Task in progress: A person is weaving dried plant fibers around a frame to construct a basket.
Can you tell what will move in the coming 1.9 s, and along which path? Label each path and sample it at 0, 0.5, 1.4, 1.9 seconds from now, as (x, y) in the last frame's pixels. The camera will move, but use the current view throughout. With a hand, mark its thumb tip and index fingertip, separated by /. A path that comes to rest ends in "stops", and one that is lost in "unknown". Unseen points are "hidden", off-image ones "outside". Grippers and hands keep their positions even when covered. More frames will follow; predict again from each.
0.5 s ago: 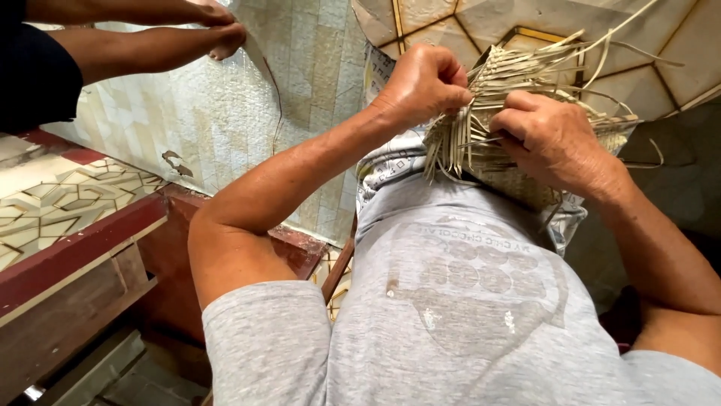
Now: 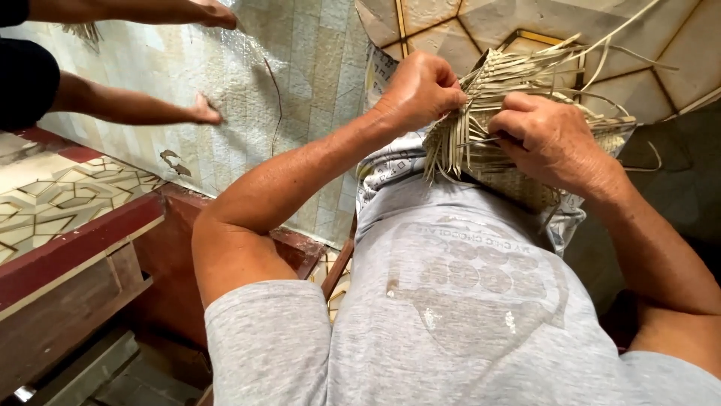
thin metal weaving tool: (489, 140) (492, 136) (516, 97) (490, 90)
left hand: (462, 98)/(455, 104) (461, 95)/(470, 97) (466, 120)/(487, 91) (470, 118)/(494, 95)
right hand: (500, 138)/(498, 131) (504, 135)/(498, 129) (499, 102)/(497, 89) (504, 90)/(505, 89)

